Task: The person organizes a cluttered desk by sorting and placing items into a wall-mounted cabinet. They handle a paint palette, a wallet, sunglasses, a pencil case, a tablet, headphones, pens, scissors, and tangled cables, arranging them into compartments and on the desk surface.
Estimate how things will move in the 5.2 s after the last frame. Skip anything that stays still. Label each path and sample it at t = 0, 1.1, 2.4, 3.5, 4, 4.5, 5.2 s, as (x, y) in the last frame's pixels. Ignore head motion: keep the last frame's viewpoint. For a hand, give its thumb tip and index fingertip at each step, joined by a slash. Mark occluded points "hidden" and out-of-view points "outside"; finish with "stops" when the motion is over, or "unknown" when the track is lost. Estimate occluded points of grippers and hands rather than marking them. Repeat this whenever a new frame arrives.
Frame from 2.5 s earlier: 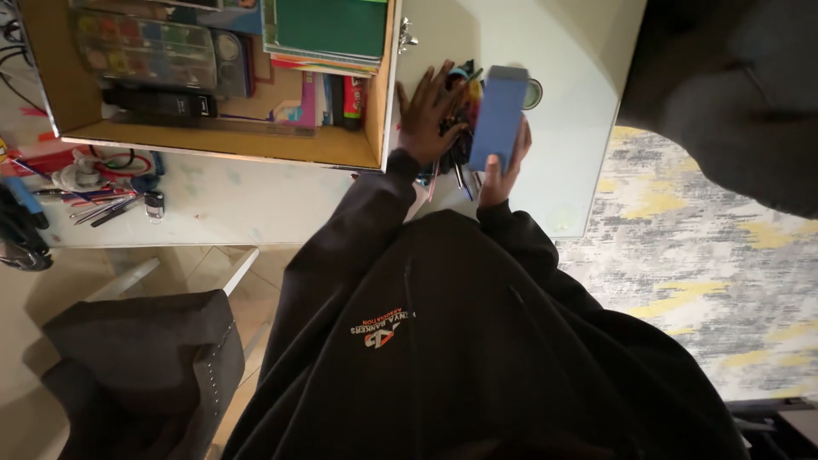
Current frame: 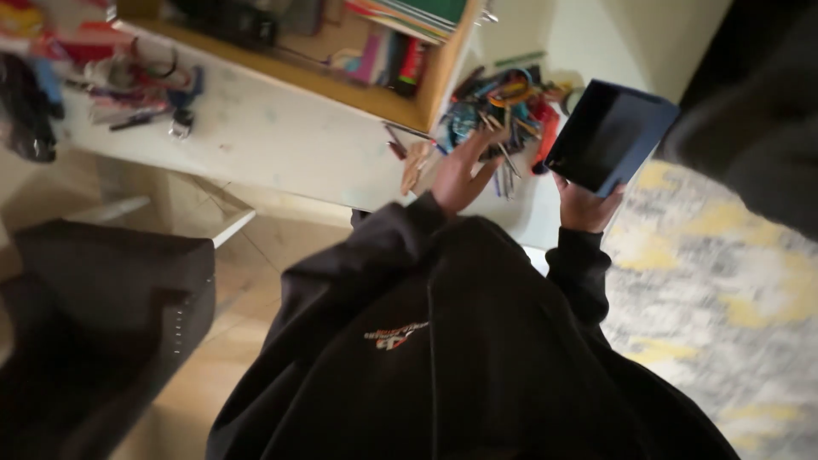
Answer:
dark blue open box: (611, 135) (420, 128) (313, 115) (377, 97) (381, 91) (364, 88) (257, 98)
heap of colorful pens and pencils: (501, 115) (444, 153) stops
left hand: (504, 160)/(504, 127) (290, 196)/(285, 175) (304, 85)/(301, 44) (339, 89)/(342, 66) (335, 103)/(339, 102) (334, 84)/(334, 69) (152, 161)/(152, 145)
right hand: (565, 165)/(595, 149) (427, 161)/(460, 151) (371, 125)/(374, 77) (401, 147)/(390, 132) (396, 137)/(392, 138) (389, 130)/(390, 134) (192, 142)/(182, 145)

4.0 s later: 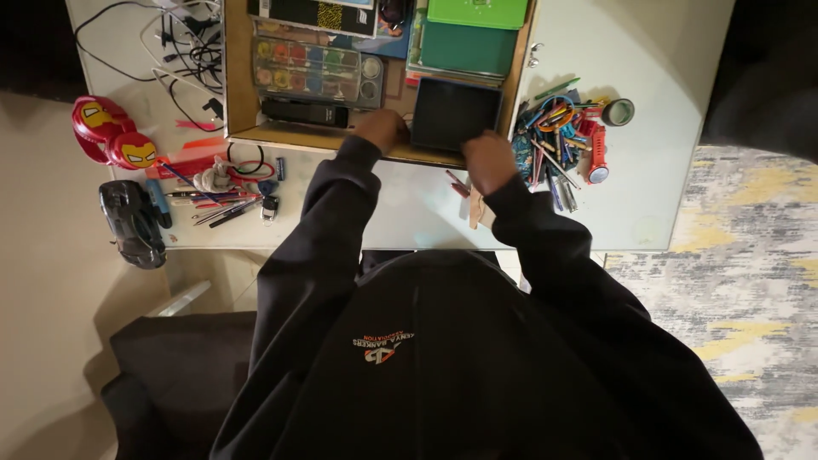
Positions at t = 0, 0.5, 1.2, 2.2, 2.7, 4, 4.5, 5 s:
dark blue open box: (455, 115) (443, 115) (384, 135) stops
red headphones: (112, 134) (112, 134) (112, 134) (160, 146) (147, 169) (303, 79) (252, 55) outside
left hand: (405, 137)/(407, 135) (410, 118)/(405, 106) (272, 215)/(269, 202) (133, 151)/(112, 142) (110, 188)/(65, 156) (262, 119)/(244, 66) (220, 70)/(168, 16) outside
right hand: (472, 154)/(466, 156) (468, 147)/(467, 152) (318, 188)/(308, 192) (134, 177)/(131, 155) (140, 224)/(153, 199) (274, 92)/(321, 39) (255, 81)/(286, 48) outside

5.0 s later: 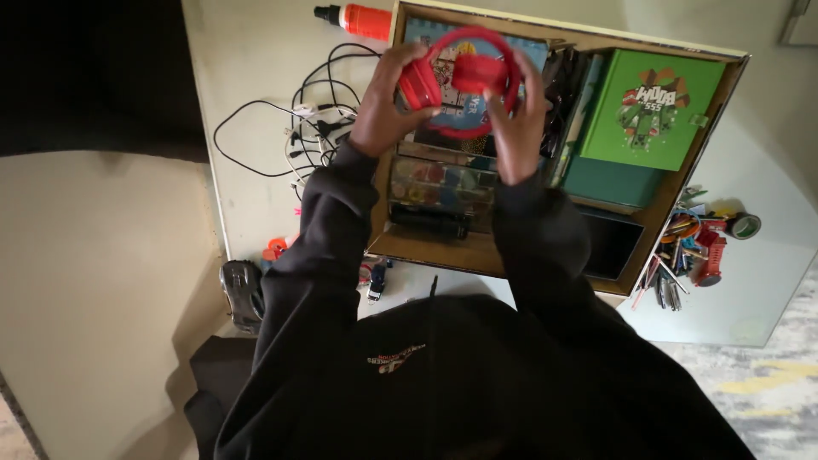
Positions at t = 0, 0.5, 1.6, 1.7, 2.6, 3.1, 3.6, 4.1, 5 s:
red headphones: (460, 82) (461, 61) (456, 77) (458, 73) (429, 111) stops
black toy car: (242, 294) (242, 294) (242, 294) (242, 294) (242, 294) (242, 294) (205, 286) (216, 309) (415, 204)
left hand: (441, 106)/(422, 48) (438, 81)/(409, 32) (428, 67)/(408, 14) (432, 70)/(414, 11) (434, 142)/(390, 99) (275, 287)/(234, 282) (244, 300)/(193, 289) (269, 303)/(223, 290) (372, 215)/(361, 197)
right hand: (488, 92)/(517, 54) (482, 83)/(512, 51) (505, 87)/(496, 46) (499, 67)/(498, 30) (500, 111)/(512, 86) (345, 252)/(339, 243) (259, 315)/(247, 310) (266, 345)/(256, 296) (460, 210)/(475, 188)

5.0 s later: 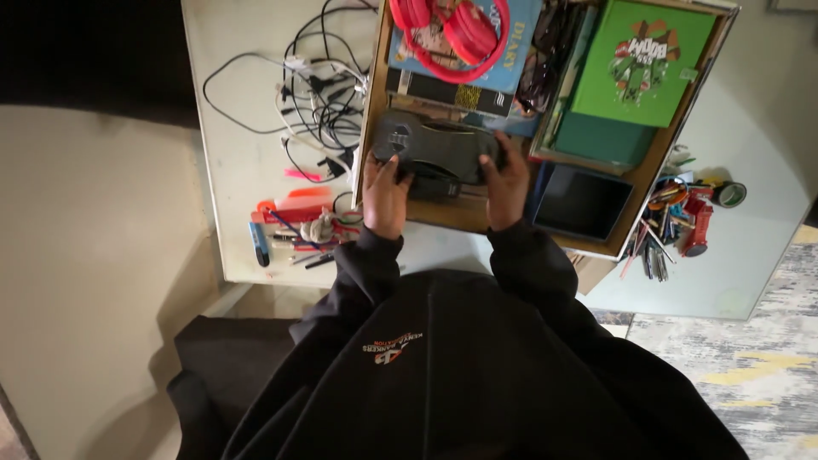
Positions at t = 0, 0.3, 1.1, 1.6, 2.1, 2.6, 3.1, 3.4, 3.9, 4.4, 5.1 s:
black toy car: (437, 148) (448, 134) (431, 125) stops
small beige cord bundle: (316, 229) (316, 229) (316, 229) (292, 225) (307, 235) (434, 232) (488, 195) (485, 181) (489, 183) (477, 185) (477, 185)
blue highlighter: (259, 243) (259, 243) (259, 243) (259, 243) (259, 243) (259, 243) (259, 243) (259, 243) (259, 243) (259, 243) (243, 239)
left hand: (394, 156)/(382, 140) (430, 166)/(390, 147) (283, 256)/(272, 247) (242, 249)/(222, 241) (315, 254)/(300, 227) (426, 240)/(418, 218) (473, 201)/(471, 181) (461, 189)/(475, 180) (488, 206)/(484, 190) (306, 246)/(290, 239) (251, 245)/(222, 233)
right hand: (483, 156)/(499, 132) (461, 158)/(486, 122) (371, 208)/(365, 202) (295, 241)/(275, 221) (297, 257)/(299, 221) (443, 250)/(452, 231) (492, 212)/(500, 188) (497, 194)/(494, 173) (505, 193)/(502, 198) (430, 192)/(419, 184) (290, 220)/(267, 199)

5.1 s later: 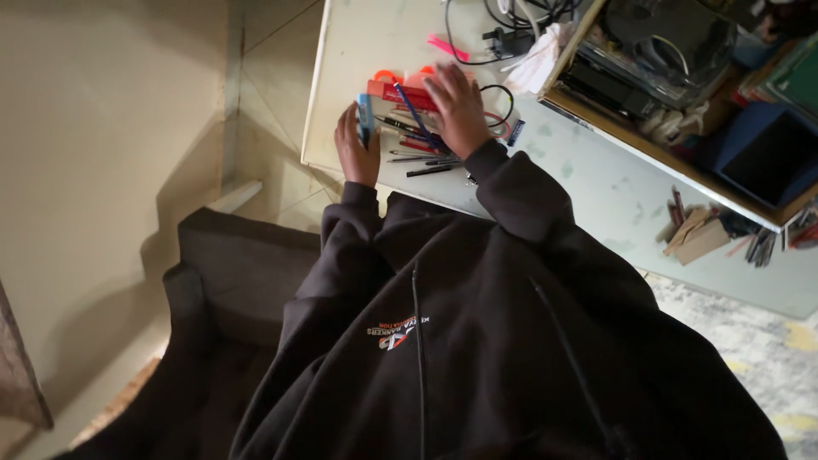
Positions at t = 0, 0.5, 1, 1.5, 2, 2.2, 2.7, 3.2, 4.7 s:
tangled black and white cables: (518, 20) (518, 20) (518, 20) outside outside outside outside outside outside
bunch of pens, red ruler and orange comb: (415, 120) (459, 132) (449, 118) stops
blue highlighter: (366, 119) (425, 138) (405, 141) stops
left hand: (376, 128)/(354, 103) (424, 144)/(419, 113) (433, 60)/(417, 33) outside outside outside outside outside outside
right hand: (435, 107)/(425, 74) (486, 123)/(474, 94) (498, 83)/(488, 62) (460, 23)/outside outside outside outside unknown

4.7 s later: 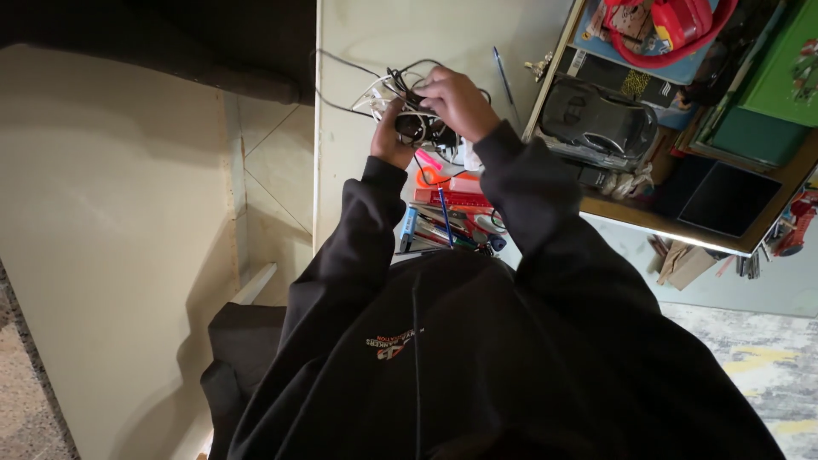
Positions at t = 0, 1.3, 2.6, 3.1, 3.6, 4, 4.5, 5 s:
tangled black and white cables: (415, 112) (402, 127) (383, 206) (363, 215) (560, 218) (626, 185) (679, 170) (685, 157)
crumpled white paper: (472, 155) (477, 162) (545, 218) (545, 218) (545, 218) hidden hidden hidden
left hand: (401, 96)/(413, 93) (356, 106)/(360, 113) (338, 210)/(342, 226) (319, 234)/(338, 245) (521, 233)/(519, 208) (603, 195)/(587, 156) (689, 210)/(672, 137) (644, 142)/(656, 142)
right hand: (424, 101)/(417, 99) (479, 187)/(475, 187) (422, 150)/(422, 112) (432, 200)/(425, 172) (591, 249)/(537, 194) (619, 203)/(642, 156) (671, 156)/(672, 129) (700, 172)/(690, 141)

